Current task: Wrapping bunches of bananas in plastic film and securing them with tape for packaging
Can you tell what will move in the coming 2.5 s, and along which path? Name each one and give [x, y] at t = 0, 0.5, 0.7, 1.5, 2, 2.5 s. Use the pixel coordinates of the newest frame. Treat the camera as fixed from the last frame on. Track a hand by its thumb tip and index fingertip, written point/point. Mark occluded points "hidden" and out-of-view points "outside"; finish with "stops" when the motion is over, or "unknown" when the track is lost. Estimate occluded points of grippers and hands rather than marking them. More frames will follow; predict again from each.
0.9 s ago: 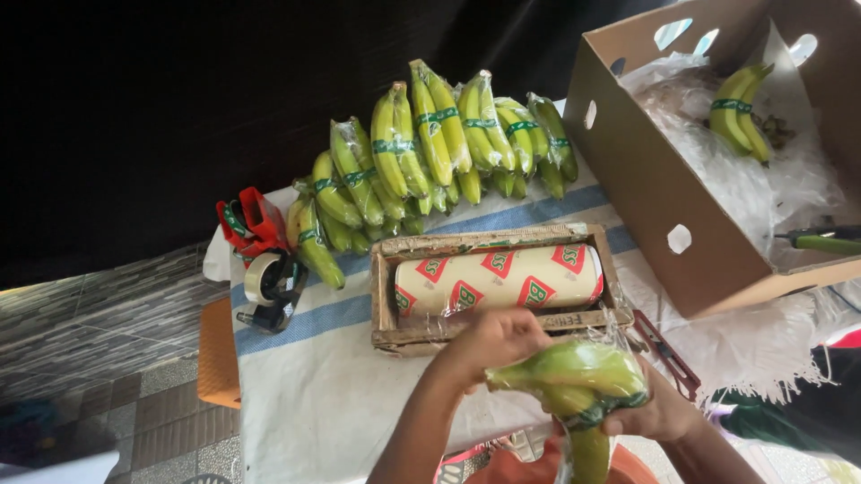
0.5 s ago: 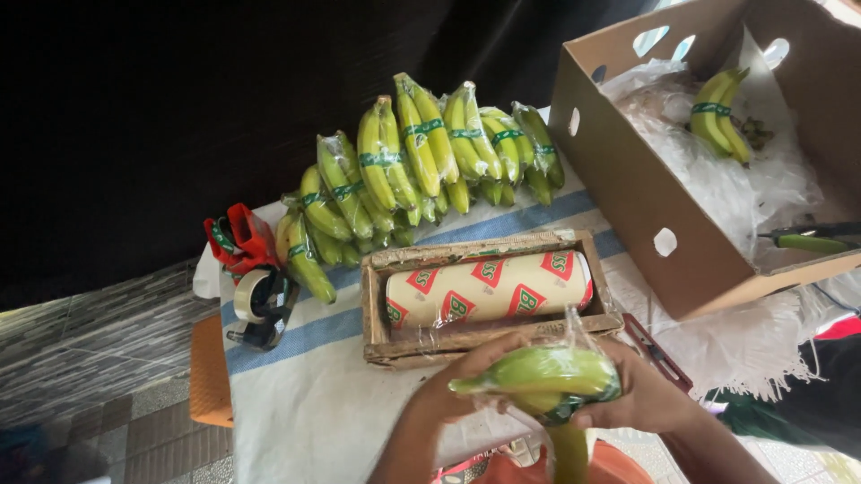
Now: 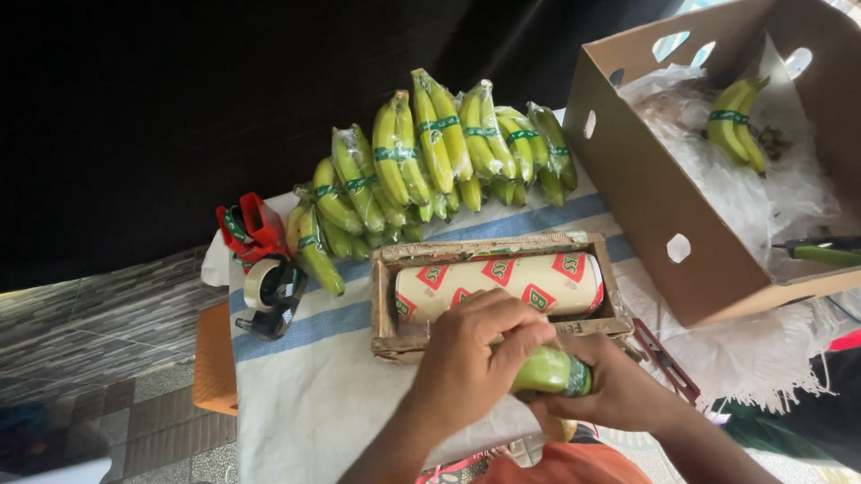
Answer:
film-wrapped green banana bunch: [552, 376] [542, 405] [549, 401] [570, 343] [559, 342] [579, 297]
left hand: [550, 327]/[541, 339] [532, 300]/[519, 316] [538, 323]/[515, 338] [508, 336]/[516, 315] [529, 296]/[515, 252] [543, 247]/[545, 241]
right hand: [536, 407]/[534, 384] [545, 431]/[528, 379] [551, 436]/[544, 373] [601, 333]/[549, 317] [582, 291]/[526, 318] [589, 267]/[550, 291]

